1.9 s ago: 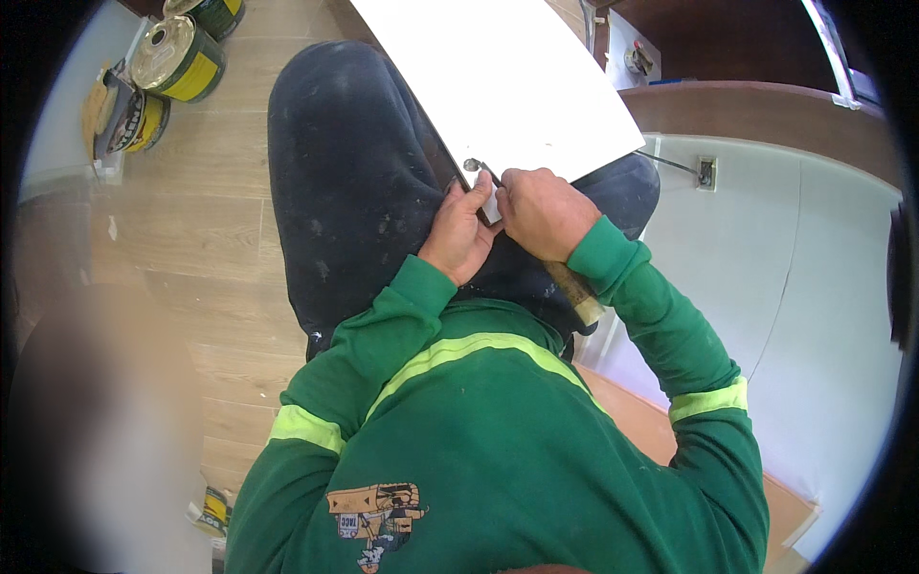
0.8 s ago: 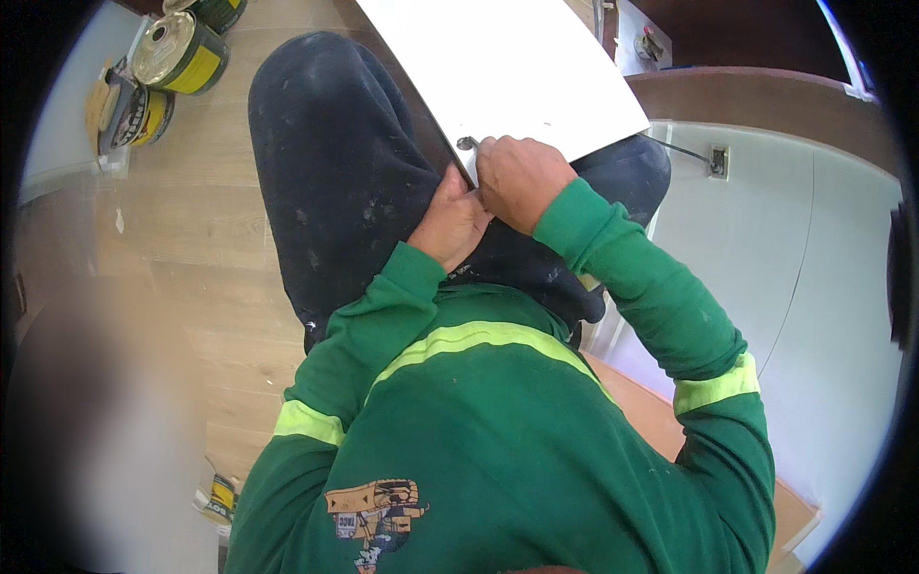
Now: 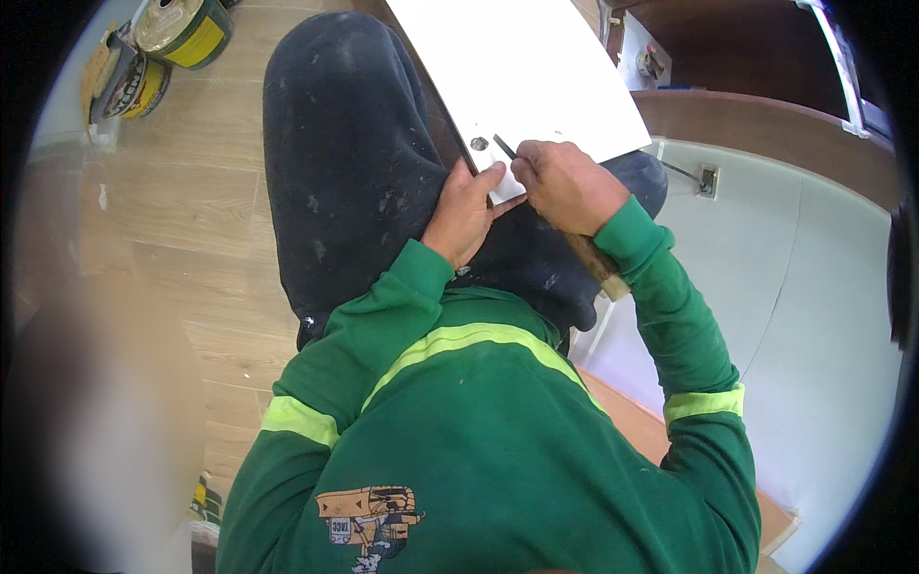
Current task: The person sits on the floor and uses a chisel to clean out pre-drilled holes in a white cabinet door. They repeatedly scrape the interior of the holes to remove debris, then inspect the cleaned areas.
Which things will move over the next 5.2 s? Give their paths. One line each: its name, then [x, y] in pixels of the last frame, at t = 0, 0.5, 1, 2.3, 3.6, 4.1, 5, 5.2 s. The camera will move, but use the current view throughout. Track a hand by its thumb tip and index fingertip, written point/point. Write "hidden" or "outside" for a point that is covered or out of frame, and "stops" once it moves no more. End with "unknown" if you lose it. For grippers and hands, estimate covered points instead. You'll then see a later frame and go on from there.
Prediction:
white cabinet door: [520, 75] [518, 75] [520, 81] [554, 59] [562, 100] [553, 95] [564, 116] [557, 104]
wooden-handled chisel: [561, 217] [556, 222] [547, 225] [638, 178] [635, 240] [620, 168] [624, 265] [623, 236]
left hand: [496, 160]/[505, 148] [498, 166]/[505, 155] [512, 181]/[506, 151] [469, 72]/[512, 87] [491, 74]/[504, 68] [478, 66]/[483, 57] [498, 87]/[506, 83] [491, 82]/[499, 74]
right hand: [519, 167]/[531, 174] [514, 174]/[527, 183] [511, 185]/[524, 184] [616, 152]/[619, 153] [603, 234]/[595, 213] [583, 191]/[567, 172] [599, 253]/[600, 236] [599, 225]/[591, 206]

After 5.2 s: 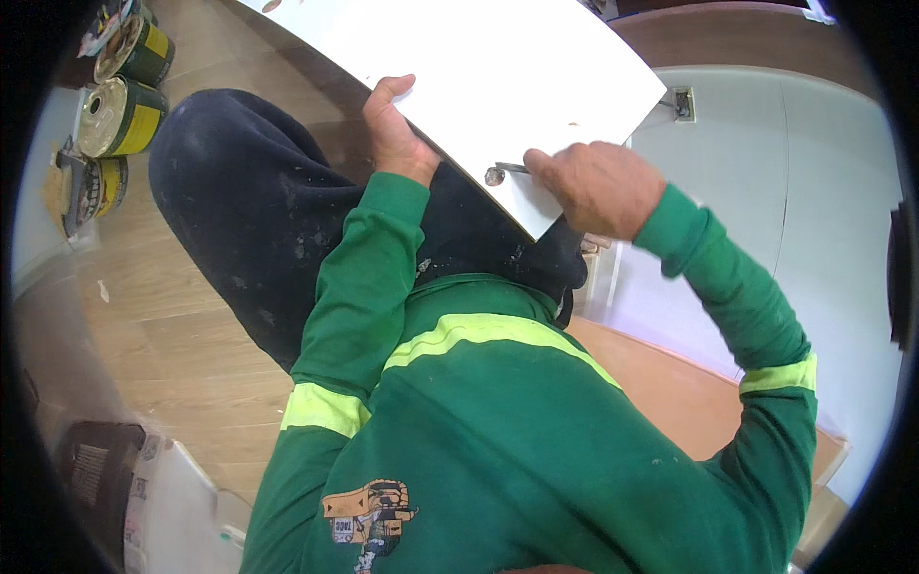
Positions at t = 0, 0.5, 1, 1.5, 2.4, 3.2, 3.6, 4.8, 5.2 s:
wooden-handled chisel: [589, 189] [589, 223] [593, 215] [588, 170] [584, 234] [585, 192] [585, 236] [587, 215] [583, 160]
right hand: [560, 184]/[547, 166] [555, 202]/[561, 193] [557, 197]/[561, 191] [564, 172]/[542, 158] [549, 203]/[552, 190] [554, 183]/[537, 167] [550, 194]/[558, 190] [550, 194]/[549, 176] [551, 165]/[529, 146]

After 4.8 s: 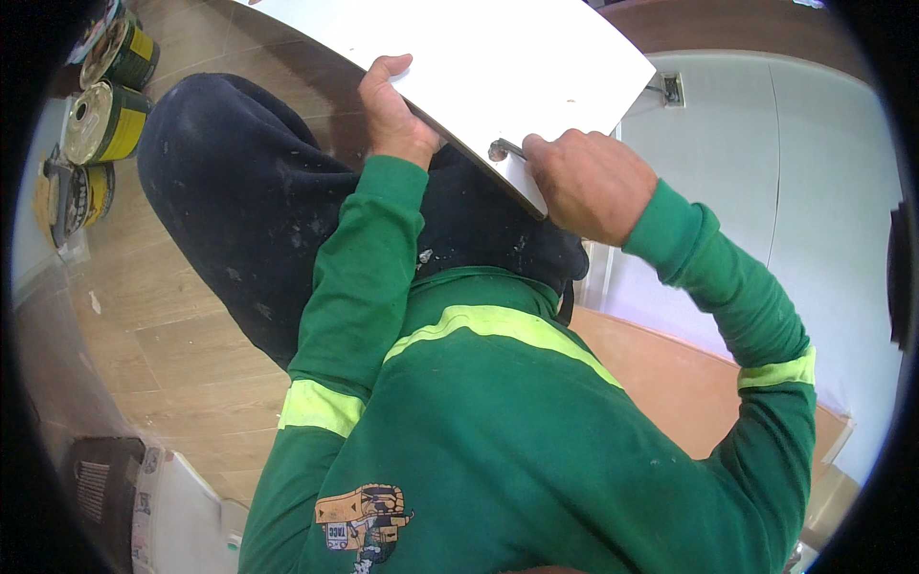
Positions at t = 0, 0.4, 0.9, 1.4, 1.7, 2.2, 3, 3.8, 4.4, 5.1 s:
white cabinet door: [477, 60] [462, 55] [458, 57] [465, 54] [465, 57] [468, 63] [473, 63] [464, 69] stops
wooden-handled chisel: [586, 198] [579, 144] [585, 124] [596, 208] [582, 199] [578, 199] [583, 186] [577, 178] [575, 177] [581, 167]
left hand: [406, 52]/[418, 42] [391, 52]/[396, 41] [385, 52]/[392, 41] [417, 56]/[432, 50] [425, 60]/[442, 53] stops
right hand: [548, 178]/[546, 160] [547, 150]/[524, 131] [542, 139]/[524, 123] [564, 183]/[549, 165] [558, 176]/[532, 160] [552, 175]/[527, 162] [557, 169]/[533, 157] [552, 164]/[527, 154] [543, 166]/[527, 152] [552, 160]/[531, 151]

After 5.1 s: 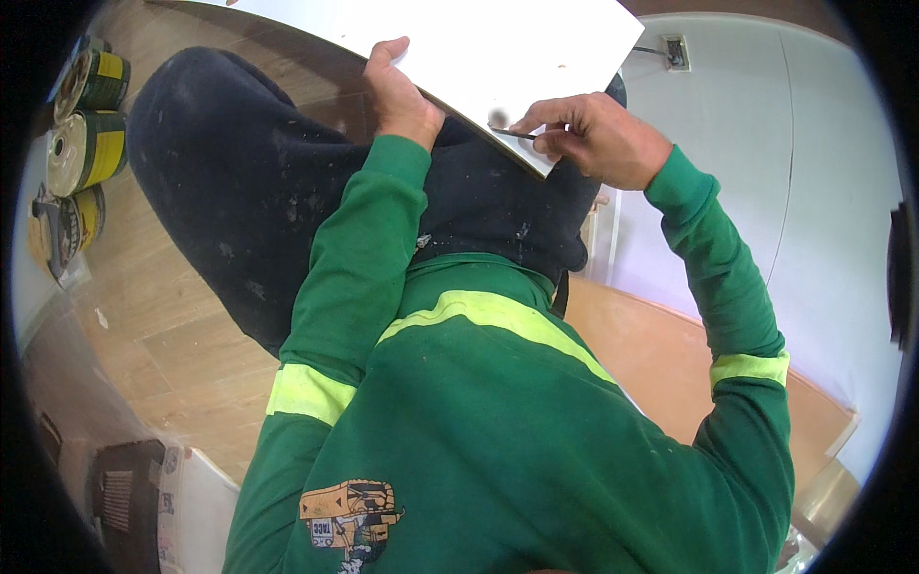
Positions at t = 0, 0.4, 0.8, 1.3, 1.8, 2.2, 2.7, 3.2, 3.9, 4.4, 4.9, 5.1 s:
white cabinet door: [448, 44] [449, 49] [448, 48] [442, 38] [443, 21] [460, 24] [455, 28] [448, 26] stops
wooden-handled chisel: [577, 146] [573, 151] [557, 176] [550, 217] [591, 203] [594, 211] [592, 208] [571, 216] [592, 200] [564, 217] [608, 184] [609, 184]
left hand: [403, 37]/[412, 26] [400, 37]/[410, 25] [399, 35]/[413, 23] [404, 35]/[418, 24] [451, 53]/[457, 45] [499, 72]/[498, 75] stops
right hand: [545, 139]/[521, 129] [534, 143]/[515, 129] [525, 152]/[511, 138] [515, 159]/[507, 137] [565, 160]/[554, 147] [575, 181]/[567, 169] [570, 174]/[563, 163] [555, 163]/[554, 160] [567, 165]/[563, 159] [551, 159]/[548, 156] [586, 161]/[577, 159] [589, 162]/[578, 161]

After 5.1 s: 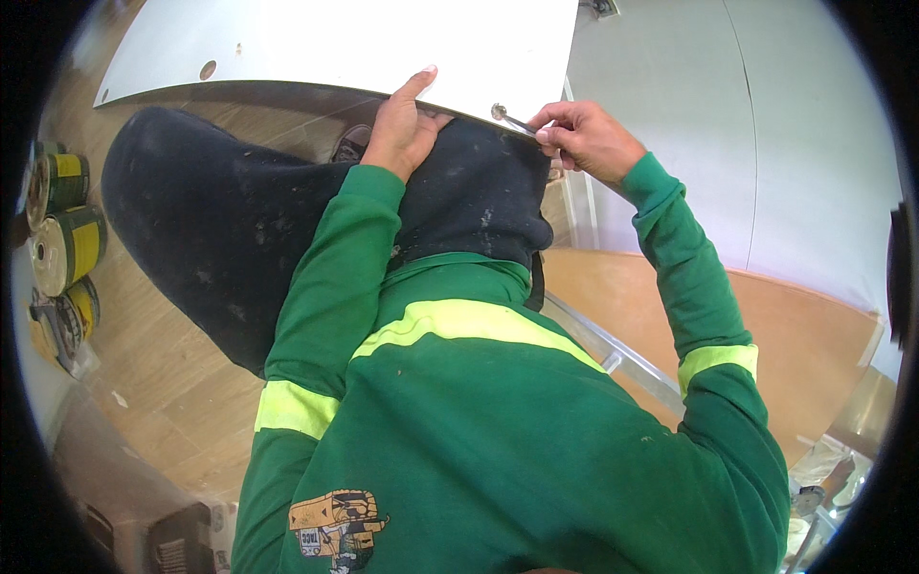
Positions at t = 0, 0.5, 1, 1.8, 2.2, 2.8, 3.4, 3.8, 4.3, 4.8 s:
wooden-handled chisel: [567, 151] [560, 144] [550, 165] [560, 146] [550, 165] [554, 146] [540, 184] [543, 182] [539, 191] [544, 184]
right hand: [541, 134]/[531, 136] [532, 131]/[524, 128] [515, 138]/[508, 139] [530, 130]/[522, 129] [518, 137]/[511, 135] [526, 131]/[519, 130] [506, 137]/[502, 134] stops

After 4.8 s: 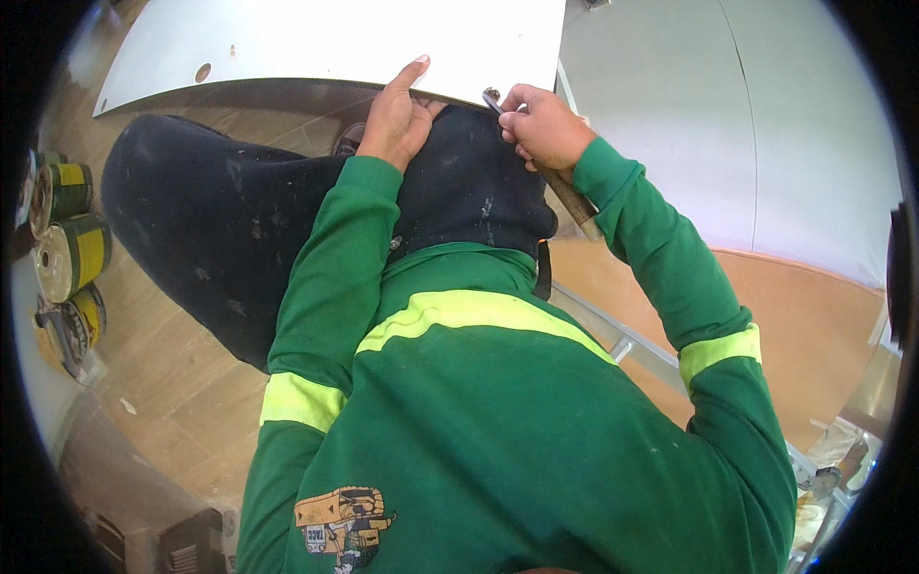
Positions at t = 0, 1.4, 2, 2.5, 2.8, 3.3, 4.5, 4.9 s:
white cabinet door: [356, 36] [356, 35] [371, 48] stops
wooden-handled chisel: [543, 166] [564, 170] [567, 154] [564, 141] [560, 163] [557, 186] [569, 149] [564, 146]
left hand: [428, 59]/[427, 57] [424, 63]/[423, 62] [363, 131]/[352, 125] [419, 133]/[454, 128] [422, 135]/[439, 132] [414, 104]/[431, 91] [430, 138]/[435, 132] [426, 111]/[436, 101]
right hand: [503, 119]/[501, 118] [530, 120]/[528, 124] [557, 99]/[532, 103] [564, 93]/[542, 97] [561, 116]/[541, 121] [561, 161]/[533, 157] [573, 137]/[543, 135] [568, 135]/[538, 135]

